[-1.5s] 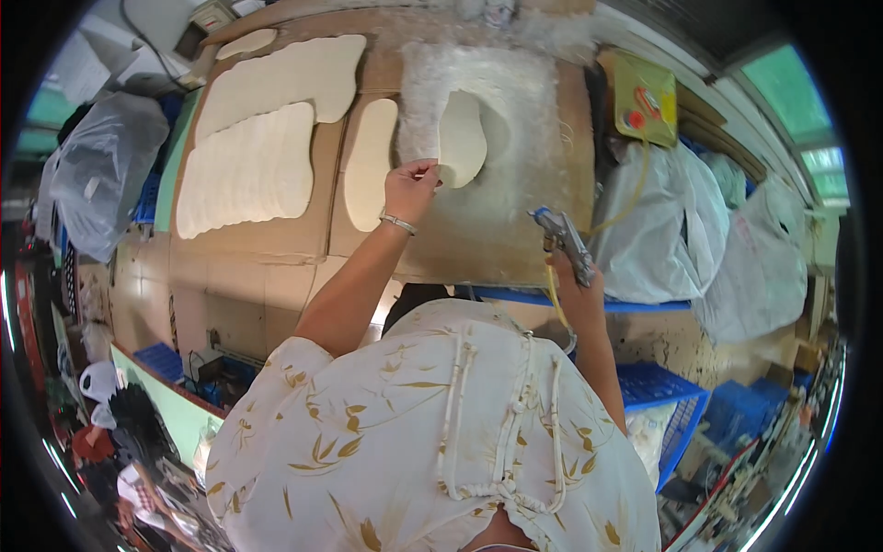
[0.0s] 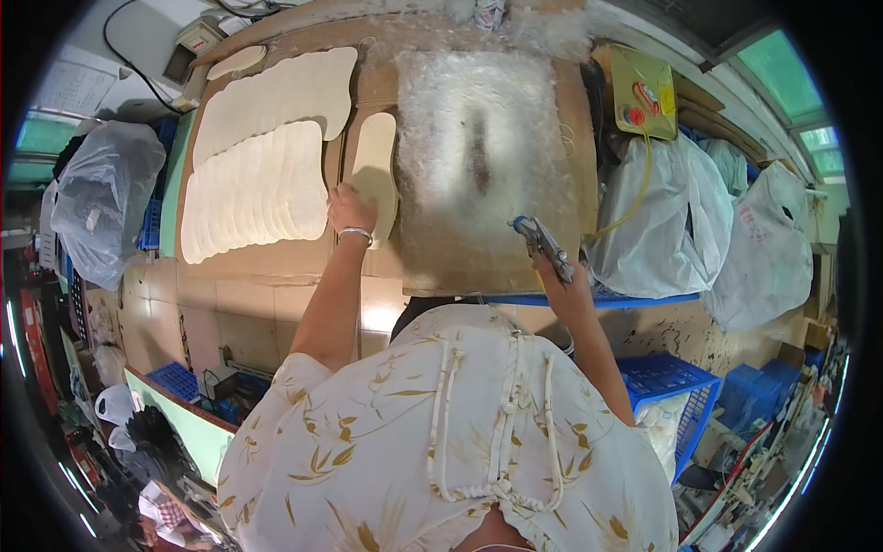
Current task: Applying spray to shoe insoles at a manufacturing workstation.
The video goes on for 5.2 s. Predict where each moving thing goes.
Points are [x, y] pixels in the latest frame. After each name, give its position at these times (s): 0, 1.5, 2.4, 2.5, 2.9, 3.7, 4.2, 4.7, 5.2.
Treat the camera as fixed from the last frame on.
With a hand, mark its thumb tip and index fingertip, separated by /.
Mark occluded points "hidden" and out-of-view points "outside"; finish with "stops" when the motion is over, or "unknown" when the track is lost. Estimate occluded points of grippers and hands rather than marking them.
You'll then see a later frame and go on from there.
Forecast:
metal spray gun: [544, 246] [551, 189] [548, 174] [547, 176] [548, 181] [547, 192] [540, 199] [532, 215] [534, 224]
cream shoe insole: [375, 172] [473, 152] stops
left hand: [373, 203]/[352, 190] [458, 198]/[457, 201] [459, 205]/[461, 210] stops
right hand: [540, 260]/[543, 269] [547, 205]/[547, 210] [542, 186]/[546, 193] [540, 188]/[545, 196] [539, 195]/[545, 202] [536, 209]/[544, 214] [532, 215]/[541, 225] [526, 228]/[534, 233] [527, 238]/[536, 245]

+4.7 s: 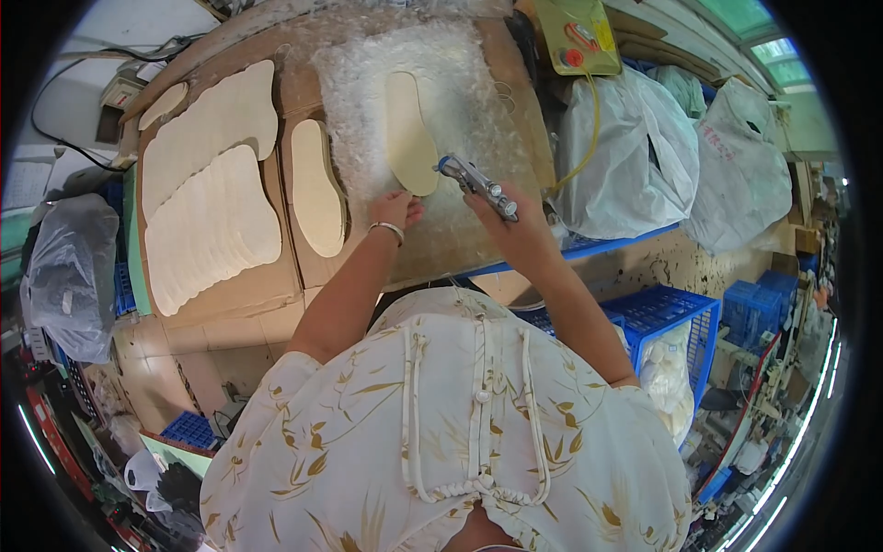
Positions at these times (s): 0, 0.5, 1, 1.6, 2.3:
metal spray gun: [479, 185] [483, 194] [491, 198] [498, 209] [500, 228]
left hand: [409, 192]/[410, 194] [411, 192]/[411, 195] [411, 196]/[411, 196] [402, 229]/[404, 229] [401, 253]/[402, 253]
right hand: [475, 200]/[486, 203] [478, 210]/[492, 215] [481, 217]/[494, 219] [489, 228]/[503, 232] [499, 244]/[510, 243]

